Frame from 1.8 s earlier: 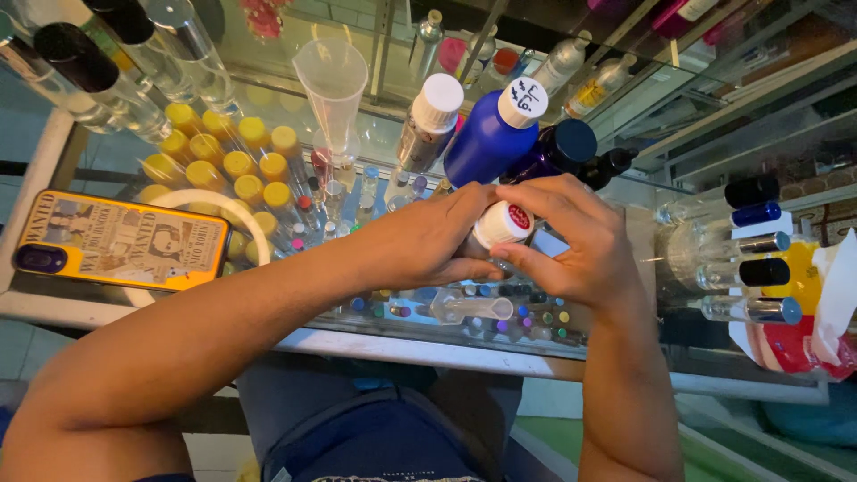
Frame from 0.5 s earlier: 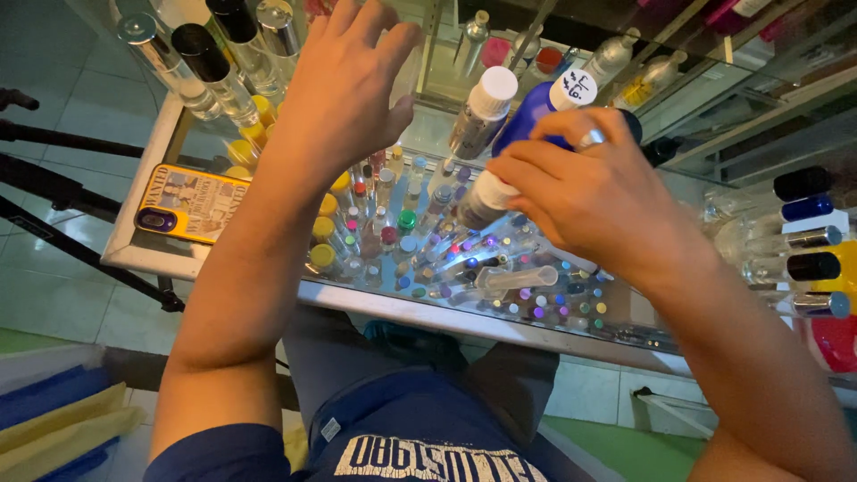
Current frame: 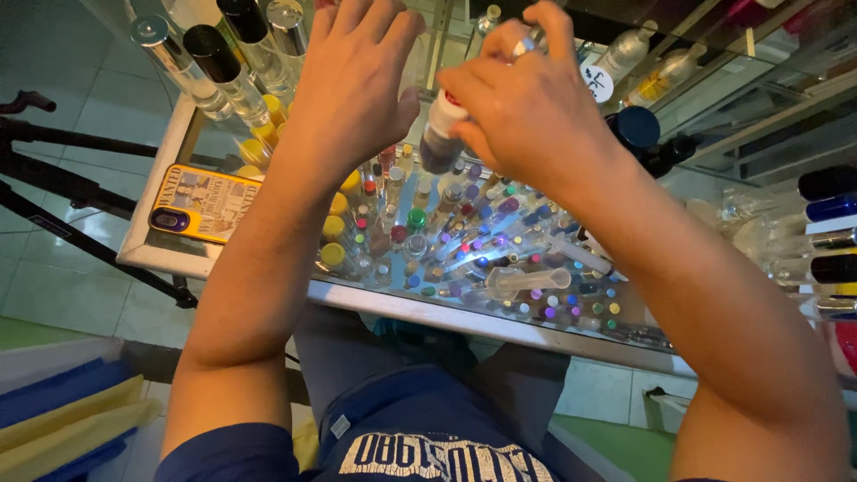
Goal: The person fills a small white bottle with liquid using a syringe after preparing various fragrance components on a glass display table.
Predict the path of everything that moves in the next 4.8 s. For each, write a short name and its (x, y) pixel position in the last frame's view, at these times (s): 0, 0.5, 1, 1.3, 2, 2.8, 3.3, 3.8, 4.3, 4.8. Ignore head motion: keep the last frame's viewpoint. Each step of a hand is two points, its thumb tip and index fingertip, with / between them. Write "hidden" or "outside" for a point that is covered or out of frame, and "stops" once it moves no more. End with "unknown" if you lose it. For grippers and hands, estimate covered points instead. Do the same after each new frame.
small metal bottle with red-stickered white cap: (443, 134) (442, 107) (443, 105) (446, 89) stops
small metal bottle with white neck and yellow label: (478, 116) (478, 116) (478, 116) (478, 116) (490, 167) (611, 224) (573, 211) (579, 197) (576, 202) (570, 209)
plain white screw cap: (495, 79) (495, 79) (495, 79) (495, 79) (501, 137) (569, 199) (551, 185) (554, 179) (589, 190) (586, 198)
left hand: (404, 89)/(414, 31) (411, 91)/(417, 28) (411, 93)/(422, 30) (412, 98)/(423, 31) (417, 90)/(415, 19) (522, 234)/(530, 183) (546, 234)/(528, 161) (550, 227)/(537, 157) (547, 239)/(548, 173) (544, 242)/(555, 173)
right hand: (456, 117)/(451, 87) (448, 93)/(449, 50) (450, 85)/(455, 51) (454, 95)/(466, 32) (489, 142)/(511, 124) (545, 219)/(548, 179) (630, 177)/(588, 180) (622, 177)/(570, 174) (563, 208)/(566, 165) (537, 209)/(554, 179)

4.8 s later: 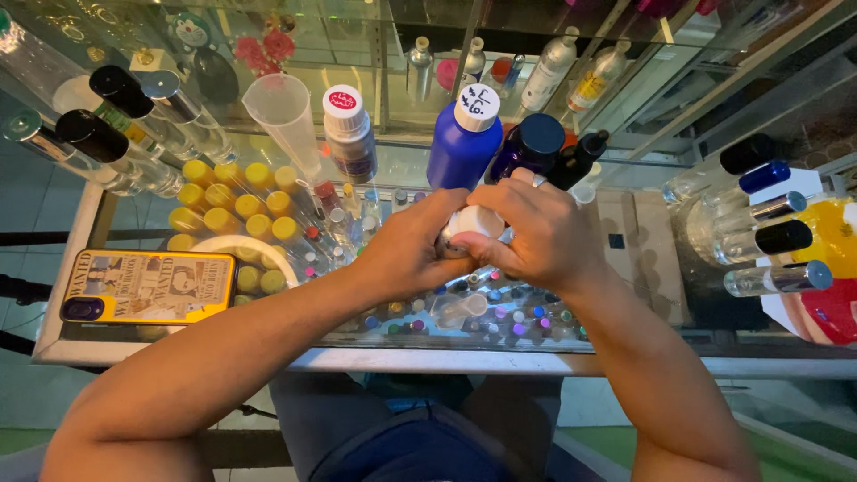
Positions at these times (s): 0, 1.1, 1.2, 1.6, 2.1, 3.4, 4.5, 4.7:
small metal bottle with white neck and yellow label: (455, 241) (455, 245) (455, 242) (443, 235) (447, 234) (445, 237) (435, 240) (435, 237)
plain white screw cap: (477, 226) (475, 233) (475, 229) (469, 223) (472, 223) (484, 218) (486, 235) (493, 236)
left hand: (484, 263)/(480, 197) (483, 263)/(482, 211) (483, 264)/(483, 209) (468, 256)/(470, 204) (482, 276)/(481, 216) (472, 270)/(473, 216) (461, 261)/(458, 215) (462, 262)/(461, 219)
right hand: (458, 237)/(472, 205) (461, 248)/(463, 207) (466, 244)/(461, 205) (450, 249)/(458, 192) (467, 237)/(456, 195) (474, 236)/(473, 188) (497, 250)/(500, 240) (509, 238)/(516, 240)

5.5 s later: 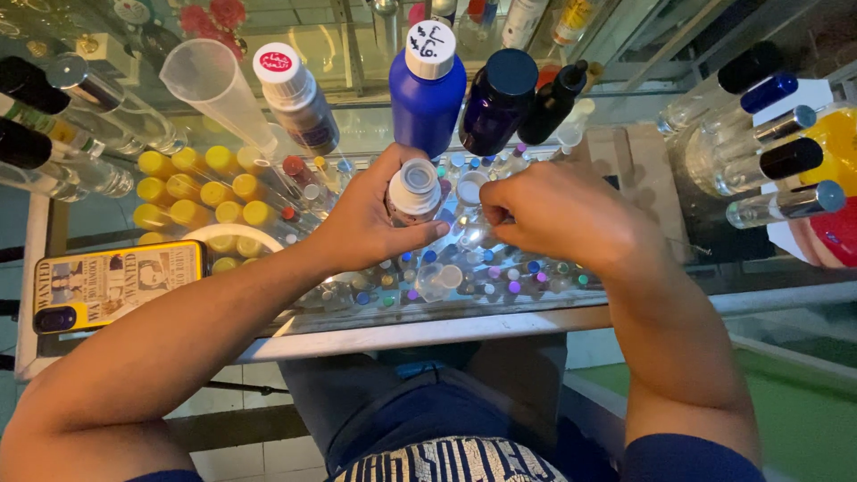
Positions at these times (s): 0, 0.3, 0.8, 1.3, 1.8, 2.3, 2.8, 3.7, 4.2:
small translucent inner stopper: (418, 175) (419, 176) (435, 176) (443, 175) (445, 173) (445, 174) (453, 175) stops
left hand: (443, 221)/(438, 175) (443, 221)/(436, 174) (450, 224)/(432, 159) (451, 231)/(445, 163) (456, 226)/(444, 158) (458, 234)/(441, 164) (452, 224)/(442, 162) (450, 225)/(445, 161) (457, 226)/(437, 153)
right hand: (500, 227)/(506, 228) (526, 226)/(531, 217) (445, 203)/(436, 180) (442, 190)/(447, 188) (432, 185)/(453, 182) (437, 188)/(445, 180) (443, 188)/(458, 181) (444, 199)/(475, 189) (442, 197)/(475, 186)

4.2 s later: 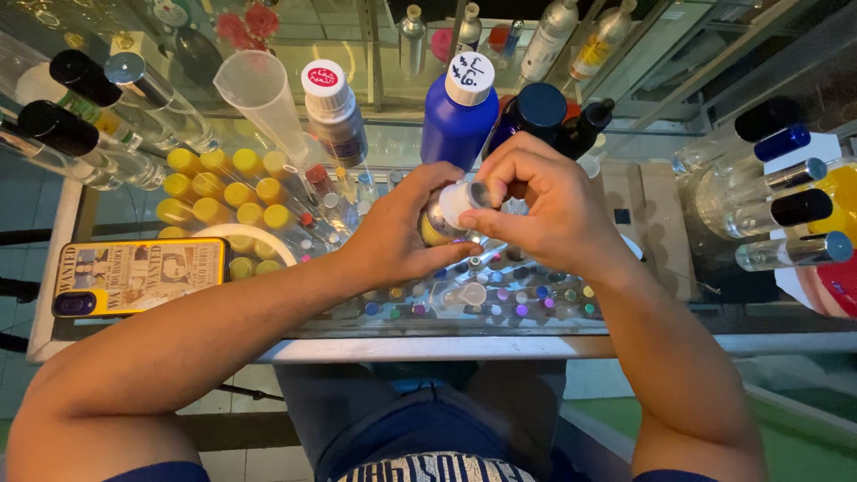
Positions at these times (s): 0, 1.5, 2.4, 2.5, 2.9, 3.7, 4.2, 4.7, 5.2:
small translucent inner stopper: (479, 194) (488, 211) (484, 207) (484, 204) (478, 200) hidden hidden (475, 200) hidden
left hand: (474, 244)/(461, 173) (465, 242)/(478, 189) (465, 245)/(477, 188) (469, 257)/(473, 187) (470, 248)/(471, 188) (471, 245)/(476, 186) (468, 241)/(479, 193) (477, 248)/(470, 182) (473, 251)/(474, 195)
right hand: (464, 215)/(496, 207) (474, 226)/(498, 223) (471, 220)/(505, 221) (467, 221)/(499, 218) (469, 207)/(499, 215) (468, 214)/(493, 215) (477, 198)/(493, 216) (463, 215)/(490, 212) (467, 206)/(489, 218)

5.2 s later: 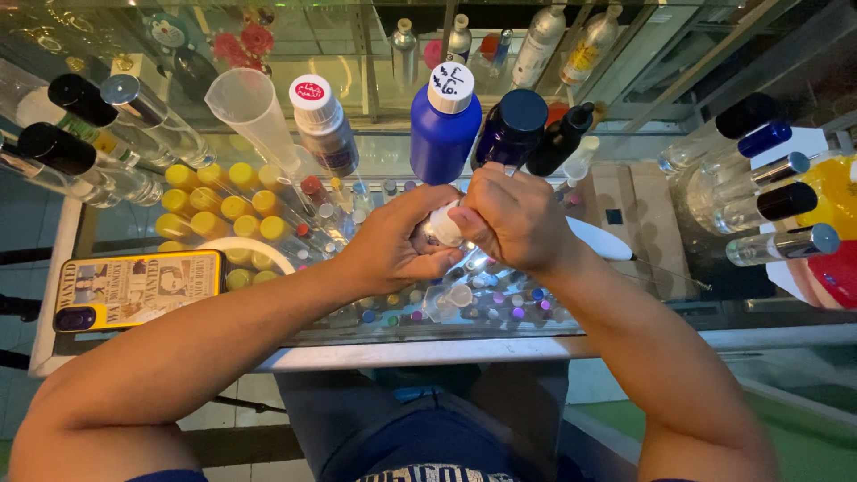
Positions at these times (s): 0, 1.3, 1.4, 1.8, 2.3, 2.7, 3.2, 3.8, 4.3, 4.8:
small metal bottle with white neck and yellow label: (437, 229) (436, 224) (436, 225) (423, 204) (399, 194) (412, 205) (419, 214) (426, 226) (432, 227) (437, 225)
plain white screw cap: hidden hidden hidden (478, 215) (452, 213) (473, 207) (509, 213) stops
small translucent inner stopper: hidden hidden hidden (479, 163) hidden hidden hidden hidden (505, 252) (505, 252)
clear plastic syringe: hidden hidden hidden hidden hidden hidden (525, 250) (525, 250) (637, 91) (627, 126)
left hand: (462, 254)/(461, 199) (462, 245)/(459, 187) (460, 249)/(458, 192) (440, 217)/(440, 169) (412, 205)/(407, 159) (428, 221)/(420, 172) (435, 232)/(430, 179) (445, 247)/(437, 186) (444, 261)/(438, 204) (451, 259)/(439, 201)
right hand: (454, 210)/(476, 222) (452, 215)/(481, 222) (459, 206)/(483, 227) (474, 167)/(475, 161) (457, 241)/(455, 224) (472, 236)/(475, 214) (506, 196)/(528, 206) (521, 268)/(522, 239) (661, 88)/(742, 34) (639, 129)/(705, 46)

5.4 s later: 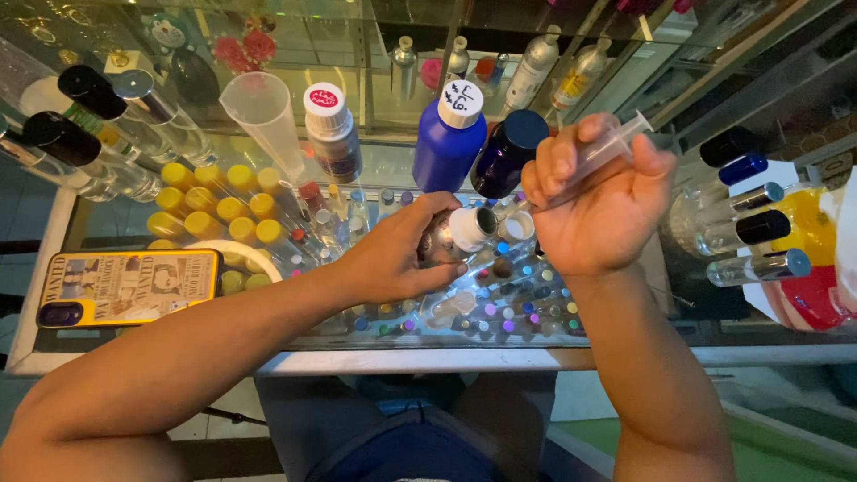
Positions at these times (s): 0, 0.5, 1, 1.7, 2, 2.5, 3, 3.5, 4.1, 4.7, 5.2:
clear plastic syringe: (587, 163) (579, 170) (576, 175) (573, 174) (574, 176) (576, 175) stops
right hand: (637, 139)/(586, 143) (624, 141)/(585, 161) (624, 149)/(579, 173) (620, 147)/(578, 176) (620, 146)/(578, 176) (625, 143)/(577, 177) (639, 139)/(577, 177) (647, 141)/(577, 180) (651, 141)/(579, 182) (655, 143)/(578, 183) (662, 143)/(581, 186)

